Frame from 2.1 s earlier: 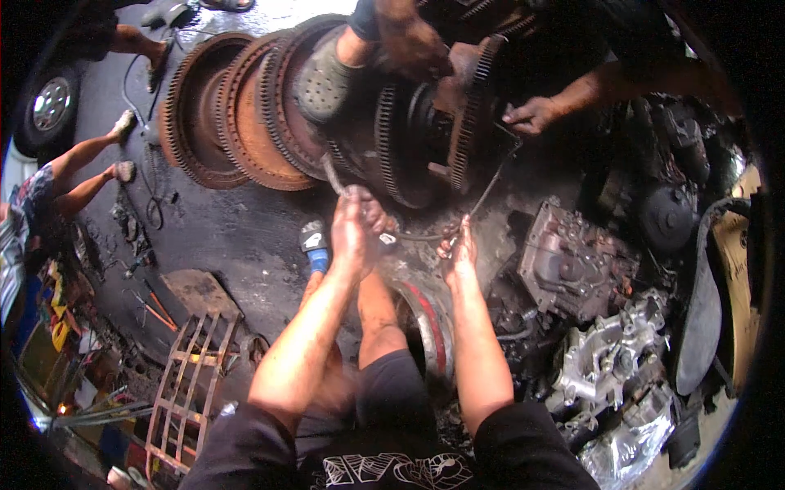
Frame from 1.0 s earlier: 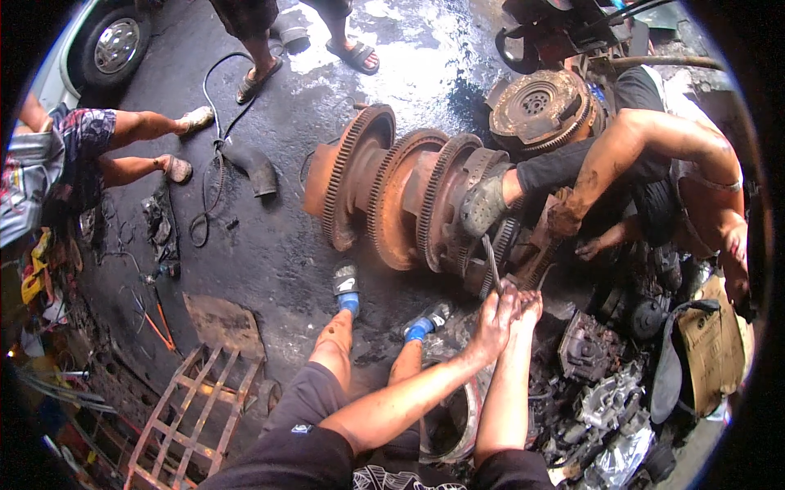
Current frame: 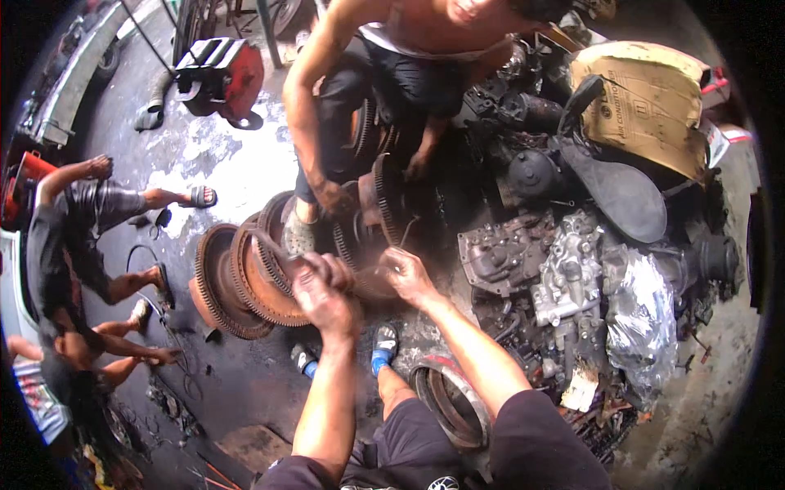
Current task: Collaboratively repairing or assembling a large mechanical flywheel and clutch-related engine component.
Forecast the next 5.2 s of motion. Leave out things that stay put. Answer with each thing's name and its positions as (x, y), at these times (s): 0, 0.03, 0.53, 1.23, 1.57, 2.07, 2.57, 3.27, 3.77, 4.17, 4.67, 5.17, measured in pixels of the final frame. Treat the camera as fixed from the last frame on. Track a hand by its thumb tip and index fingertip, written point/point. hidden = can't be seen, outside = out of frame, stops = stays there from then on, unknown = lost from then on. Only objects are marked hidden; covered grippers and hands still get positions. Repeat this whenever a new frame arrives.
steel wire rope with bent tip: (372, 272) (369, 268) (322, 314) (299, 307) (317, 326) (334, 315) (342, 315) (308, 338) (384, 279) (349, 244) (382, 257) (408, 228)
long kinked steel wire rope with hooked end: hidden hidden hidden hidden hidden hidden hidden hidden hidden (63, 355) (221, 337) (234, 335)
left hand: (285, 259)/(315, 273) (279, 258)/(313, 271) (190, 319)/(243, 338) (222, 328)/(243, 342) (277, 357)/(293, 374) (302, 381)/(309, 390) (301, 376)/(308, 387) (262, 343)/(293, 365) (144, 303)/(127, 286) (253, 301)/(260, 290) (340, 338)/(341, 336) (239, 339)/(250, 342)
right hand: (371, 269)/(378, 264) (373, 267)/(381, 263) (342, 299)/(350, 284) (352, 408)/(356, 404) (367, 423)/(363, 423) (365, 423)/(364, 419) (366, 412)/(362, 409) (331, 357)/(311, 341) (376, 289)/(377, 281) (338, 255)/(347, 263) (320, 256)/(326, 271) (426, 213)/(421, 222)

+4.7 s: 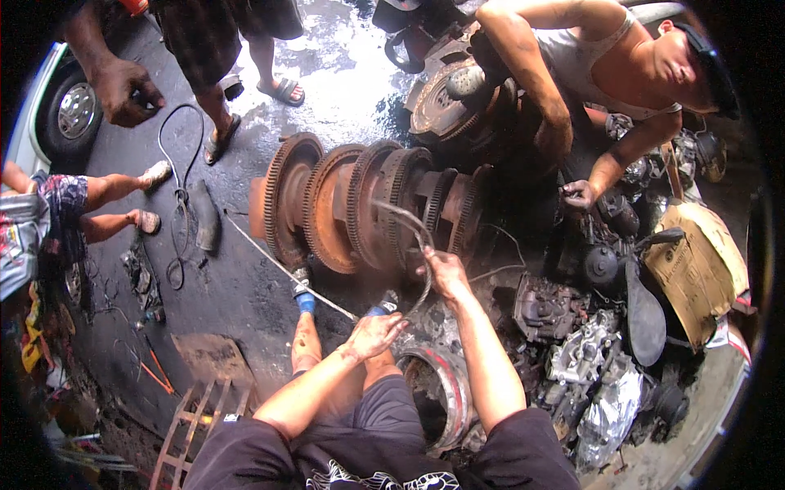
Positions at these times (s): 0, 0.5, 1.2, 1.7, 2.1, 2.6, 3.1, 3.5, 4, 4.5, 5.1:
steel wire rope with bent tip: (481, 277) (528, 276) (492, 285) (468, 286) (496, 286) (484, 273) (495, 282) (497, 289) (448, 309) (418, 304) (426, 303)
long kinked steel wire rope with hooked end: (399, 322) (459, 319) (344, 338) (343, 303) (383, 360) (398, 324) (397, 313) (373, 236) (349, 306) stops
left hand: (403, 324)/(399, 320) (287, 276)/(289, 280) (220, 245)/(228, 246) (229, 150)/(232, 151) (275, 185)/(285, 190) (281, 238)/(292, 247) (377, 310)/(378, 282) (341, 268)/(346, 253) (222, 282)/(241, 243) (181, 309)/(210, 270) (181, 316)/(213, 277)
right hand: (429, 247)/(420, 260) (549, 274)/(539, 277) (547, 290)/(537, 301) (496, 276)/(491, 291) (499, 301)/(497, 296) (473, 255)/(479, 247) (478, 277)/(470, 279) (487, 296)/(486, 290) (408, 330)/(412, 320) (367, 331)/(372, 317) (372, 334)/(376, 320)

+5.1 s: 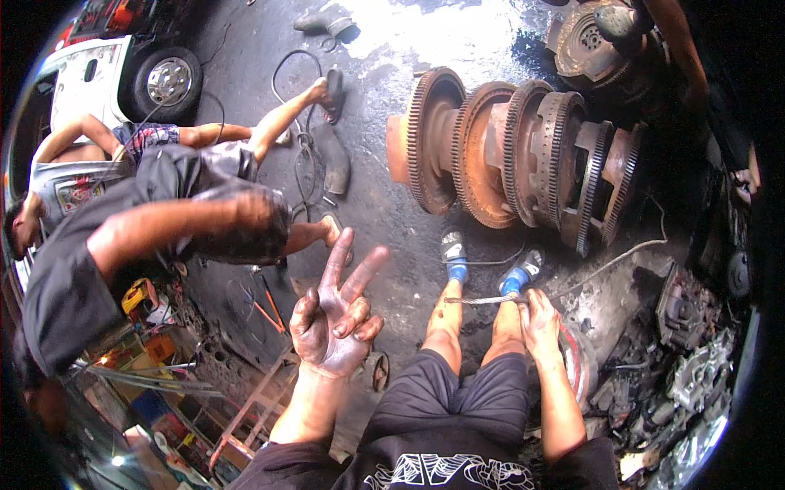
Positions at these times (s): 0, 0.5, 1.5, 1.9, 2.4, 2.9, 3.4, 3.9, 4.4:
steel wire rope with bent tip: (586, 279) (593, 279) (578, 293) (580, 297) (570, 298) (576, 306) (565, 303) (580, 304) (545, 319)
long kinked steel wire rope with hooked end: (491, 262) (491, 262) (491, 262) (491, 262) (491, 262) (491, 262) (491, 268) (438, 348) outside
left hand: (297, 291)/(345, 234) (308, 295)/(352, 241) (362, 299)/(363, 273) (362, 300)/(358, 280) (377, 318)/(373, 301) (448, 305)/(442, 293) (488, 271)/(487, 263) (390, 384)/(379, 380) outside
right hand: (522, 306)/(529, 291) (525, 309)/(532, 294) (523, 322)/(531, 308) (523, 330)/(530, 318) (525, 327)/(532, 313) (535, 327)/(541, 314) (540, 318)/(544, 311) (542, 319)/(550, 313) (507, 319)/(518, 316)

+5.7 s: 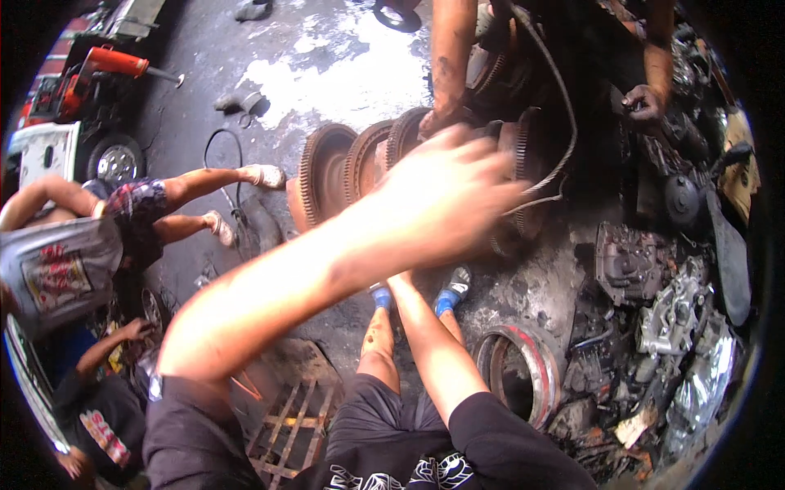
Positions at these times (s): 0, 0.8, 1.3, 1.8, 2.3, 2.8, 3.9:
steel wire rope with bent tip: (521, 207) (438, 208) (448, 211) (448, 200) (460, 201) (429, 193) (443, 234)
long kinked steel wire rope with hooked end: (572, 122) (427, 121) (443, 117) (425, 102) (432, 98) (435, 113) (462, 213)
left hand: (484, 220)/(507, 192) (431, 221)/(429, 218) (433, 222)/(425, 216) (425, 216)/(430, 177) (412, 226)/(402, 222) (383, 211)/(370, 211) (418, 235)/(411, 228)
right hand: (380, 228)/(382, 225) (339, 250)/(343, 248) (360, 284)/(360, 276) (433, 204)/(429, 203) (449, 203)/(444, 203) (426, 222)/(422, 222) (452, 228)/(441, 234)

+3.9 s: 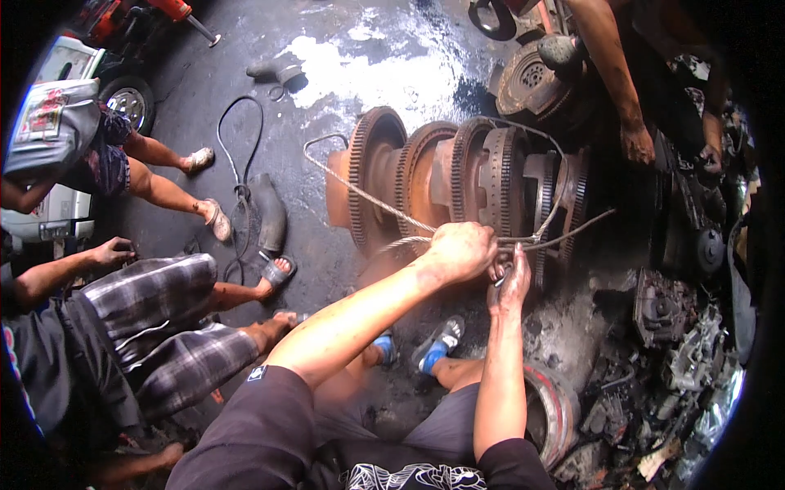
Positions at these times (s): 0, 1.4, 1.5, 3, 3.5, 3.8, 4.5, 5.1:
steel wire rope with bent tip: (515, 247) (492, 207) (483, 203) (477, 208) (495, 214) (495, 222) (493, 234) (494, 267)
long kinked steel wire rope with hooked end: (546, 227) (542, 207) (536, 202) (497, 177) (527, 193) (546, 222) (547, 228) (527, 261)
left hand: (492, 243)/(481, 235) (450, 216)/(445, 207) (443, 216)/(435, 208) (470, 224)/(469, 208) (465, 218)/(493, 207) (467, 225)/(489, 213) (452, 240)/(479, 228) (508, 255)/(520, 233)
right hand: (522, 244)/(509, 249) (483, 219)/(482, 215) (482, 223)/(483, 218) (494, 220)/(495, 202) (489, 240)/(482, 229) (489, 234)/(481, 216) (483, 227)/(480, 211) (433, 194)/(431, 178)

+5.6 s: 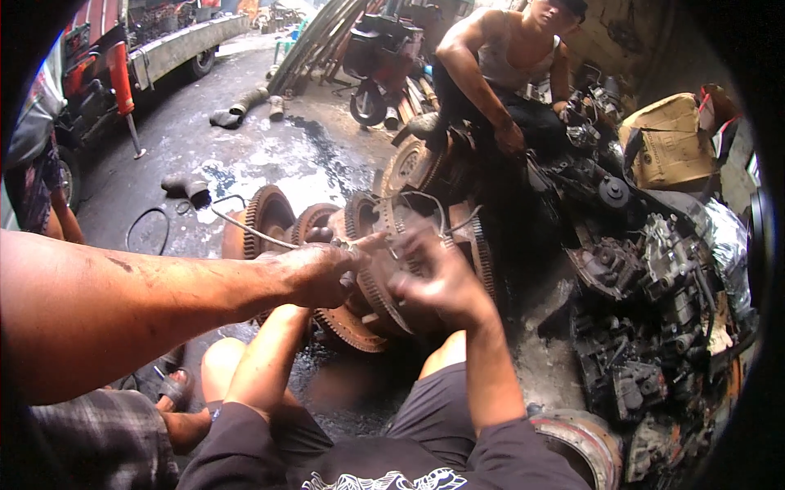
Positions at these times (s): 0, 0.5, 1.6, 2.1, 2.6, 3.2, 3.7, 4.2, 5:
steel wire rope with bent tip: (368, 246) (396, 246) (398, 251) (388, 250) (395, 249) (388, 242) (392, 247) (400, 252) (395, 258)
long kinked steel wire rope with hooked end: (439, 214) (446, 222) (448, 227) (446, 227) (447, 228) (447, 220) (446, 229) (456, 231) (451, 234)
left hand: (329, 275)/(352, 253) (359, 288)/(366, 275) (390, 279)/(394, 273) (387, 283)/(391, 276) (370, 269)/(373, 261) (357, 261)/(375, 235) (362, 266)/(381, 239) (376, 264)/(381, 245) (376, 273)/(378, 252)
right hand: (396, 278)/(395, 224) (471, 96)/(501, 64) (603, 118)/(619, 113) (530, 226)/(528, 221) (419, 268)/(416, 264) (402, 263)/(384, 257) (405, 263)/(382, 258) (395, 263)/(384, 260) (391, 260)/(383, 257)

